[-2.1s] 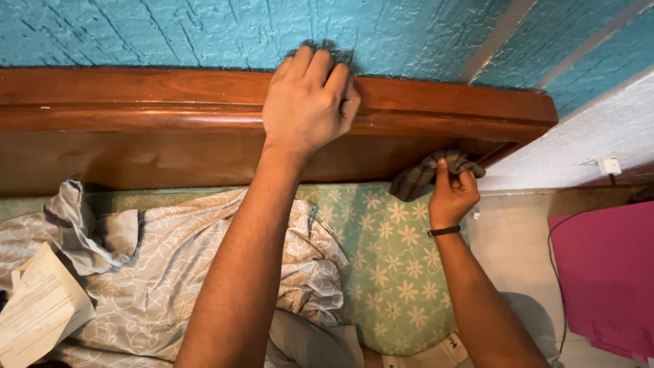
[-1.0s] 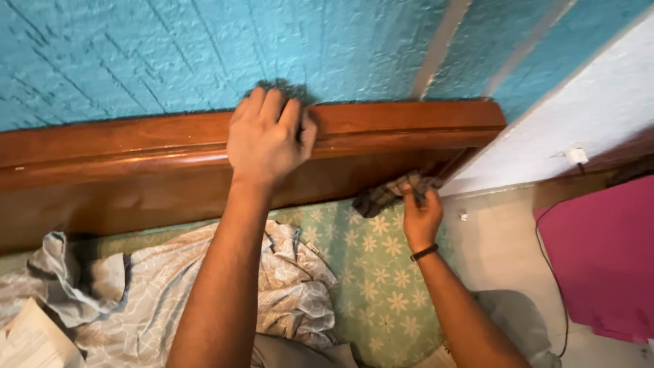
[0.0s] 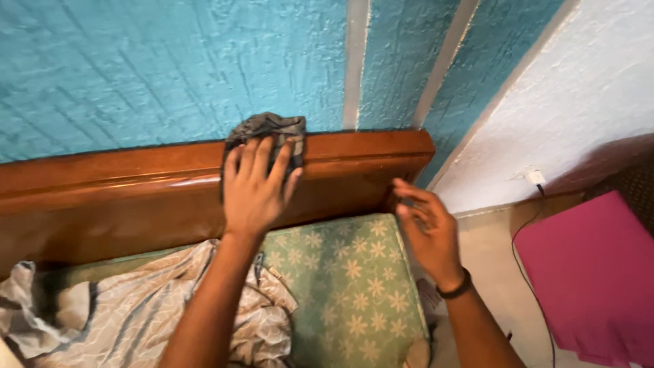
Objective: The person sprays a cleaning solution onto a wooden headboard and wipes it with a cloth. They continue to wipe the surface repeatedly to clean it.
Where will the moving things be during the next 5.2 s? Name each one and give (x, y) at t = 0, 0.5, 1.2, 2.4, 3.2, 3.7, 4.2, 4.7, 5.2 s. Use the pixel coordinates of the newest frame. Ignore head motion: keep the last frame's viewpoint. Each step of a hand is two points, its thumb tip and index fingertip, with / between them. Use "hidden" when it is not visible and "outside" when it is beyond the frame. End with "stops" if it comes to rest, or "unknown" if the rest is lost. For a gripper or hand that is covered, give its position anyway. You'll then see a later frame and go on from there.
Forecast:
dark grey striped cloth: (266, 143) (340, 143) (325, 146) (373, 209) (374, 205) (374, 208) (385, 201) (414, 189) (418, 190)
left hand: (298, 167)/(287, 139) (374, 163)/(366, 138) (360, 173)/(355, 139) (388, 225)/(396, 220) (384, 228)/(389, 220) (389, 225)/(392, 216) (392, 222)/(398, 216) (410, 220)/(415, 213) (412, 216)/(415, 213)
right hand: (401, 208)/(400, 189) (428, 198)/(429, 180) (450, 196)/(432, 181) (467, 191)/(442, 184) (462, 191)/(438, 183) (461, 191)/(438, 183) (460, 190)/(436, 184) (468, 194)/(445, 195) (466, 190)/(439, 183)

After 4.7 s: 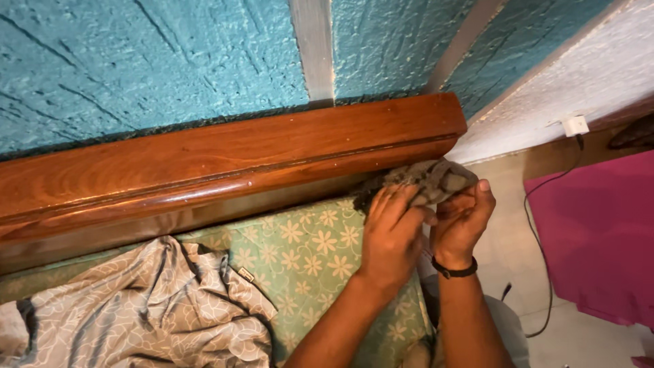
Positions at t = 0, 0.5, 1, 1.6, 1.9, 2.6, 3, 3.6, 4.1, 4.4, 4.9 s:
dark grey striped cloth: (419, 184) (424, 184) (414, 186) (376, 192) (369, 191) (370, 192) (391, 187) (389, 186) (394, 189) (400, 188) (381, 232)
left hand: (410, 227)/(418, 222) (412, 219)/(417, 218) (407, 220)/(413, 220) (384, 228)/(390, 227) (381, 218)/(382, 216) (375, 218)/(377, 210) (388, 220)/(391, 216) (388, 220)/(391, 215) (390, 223)/(394, 218) (396, 225)/(402, 221) (361, 237)/(349, 228)
right hand: (491, 182)/(457, 179) (492, 183)/(453, 168) (491, 184)/(453, 168) (487, 185)/(448, 168) stops

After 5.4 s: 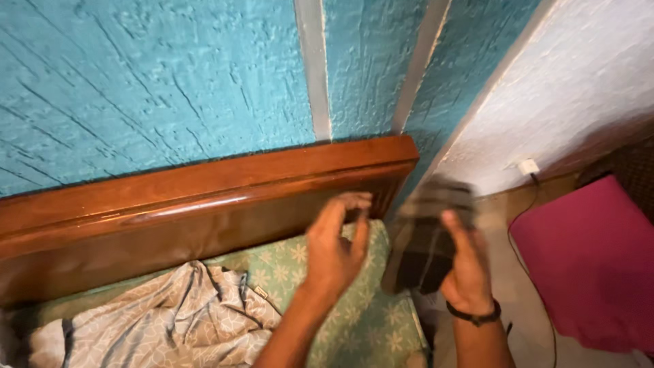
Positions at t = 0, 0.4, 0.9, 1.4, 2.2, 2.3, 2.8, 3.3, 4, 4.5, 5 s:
dark grey striped cloth: (427, 235) (396, 145) (389, 143) (389, 139) (395, 131) (384, 145) (416, 186) (269, 270) (354, 154) (298, 168) (284, 175)
left hand: (364, 215)/(364, 204) (326, 171)/(318, 156) (326, 168)/(315, 154) (323, 171)/(313, 158) (323, 169)/(312, 158) (323, 169)/(313, 157) (320, 165)/(311, 162) (296, 267)/(295, 244) (389, 192)/(391, 144) (316, 203)/(332, 164) (292, 218)/(322, 173)
right hand: (449, 222)/(436, 212) (393, 166)/(413, 144) (397, 156)/(407, 137) (400, 155)/(409, 134) (400, 143)/(411, 149) (399, 156)/(406, 144) (436, 170)/(420, 160) (333, 282)/(302, 257) (393, 148)/(400, 132) (406, 157)/(400, 148) (406, 160)/(402, 152)

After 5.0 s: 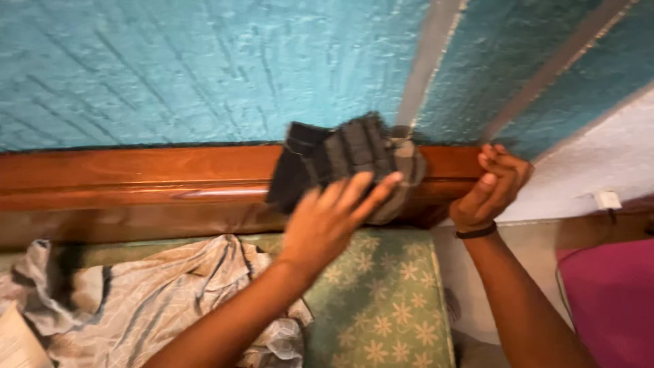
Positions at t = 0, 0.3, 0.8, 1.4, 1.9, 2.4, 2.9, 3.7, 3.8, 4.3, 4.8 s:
dark grey striped cloth: (345, 167) (396, 165) (138, 175) (208, 170) (216, 163) (185, 167) (128, 165) (168, 170) (126, 166) (181, 170) (167, 176)
left hand: (345, 214)/(392, 174) (399, 204)/(443, 168) (217, 210)/(169, 153) (255, 203)/(234, 159) (256, 185)/(241, 151) (235, 188)/(208, 153) (181, 176)/(150, 150) (218, 188)/(195, 165) (165, 182)/(139, 154) (233, 187)/(210, 167) (210, 182)/(193, 168)
right hand: (489, 172)/(482, 160) (492, 171)/(487, 158) (343, 167)/(347, 148) (298, 150)/(311, 137) (301, 157)/(321, 143) (304, 159)/(324, 149) (301, 156)/(323, 147) (308, 155)/(325, 149) (311, 155)/(328, 149) (314, 153)/(332, 150) (316, 152)/(335, 152)

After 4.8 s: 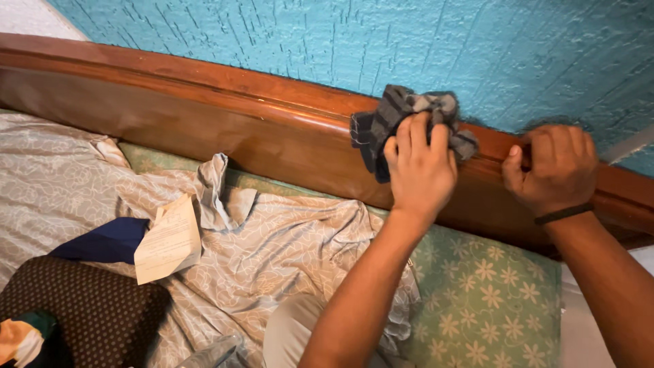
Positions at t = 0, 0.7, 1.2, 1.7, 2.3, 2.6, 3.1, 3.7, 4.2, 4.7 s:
dark grey striped cloth: (411, 128) (403, 125) (359, 148) (307, 158) (373, 171) (384, 175) (390, 176) (390, 179) (401, 188) (387, 192)
left hand: (442, 141)/(440, 126) (425, 141)/(427, 122) (355, 179)/(365, 162) (314, 164)/(297, 147) (390, 181)/(381, 163) (400, 179)/(402, 176) (404, 182)/(401, 169) (396, 182)/(394, 170) (413, 194)/(410, 182) (392, 197)/(386, 186)
right hand: (518, 146)/(533, 150) (516, 146)/(530, 150) (518, 148)/(534, 151) (512, 153)/(526, 152) (407, 145)/(409, 116) (407, 150)/(417, 119) (408, 147)/(419, 119) stops

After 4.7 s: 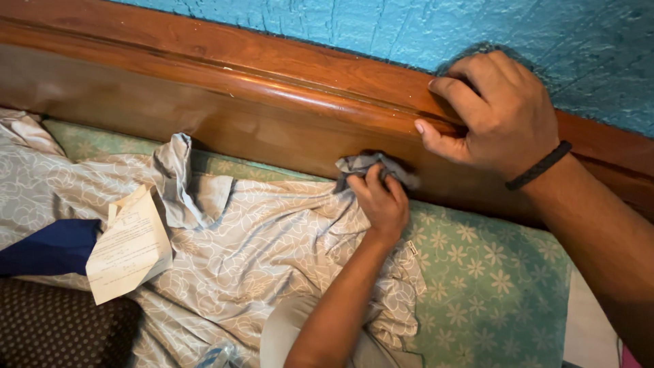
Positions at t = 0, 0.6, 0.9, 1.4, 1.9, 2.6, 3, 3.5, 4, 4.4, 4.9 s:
dark grey striped cloth: (376, 171) (375, 173) (366, 164) (350, 149) (452, 181) (374, 176) (446, 192) (498, 194) (477, 180) (502, 192) (524, 199)
left hand: (382, 177)/(374, 164) (384, 179)/(373, 167) (373, 171)/(358, 156) (364, 151)/(351, 141) (461, 189)/(466, 178) (392, 178)/(385, 168) (455, 199)/(453, 188) (514, 206)/(511, 189) (493, 188)/(500, 178) (520, 197)/(522, 188) (550, 214)/(562, 204)
right hand: (415, 123)/(438, 87) (417, 124)/(439, 88) (423, 129)/(448, 97) (570, 152)/(578, 132) (568, 145)/(589, 129) (573, 151)/(600, 135) (571, 147)/(598, 132) (579, 143)/(608, 128) outside outside outside

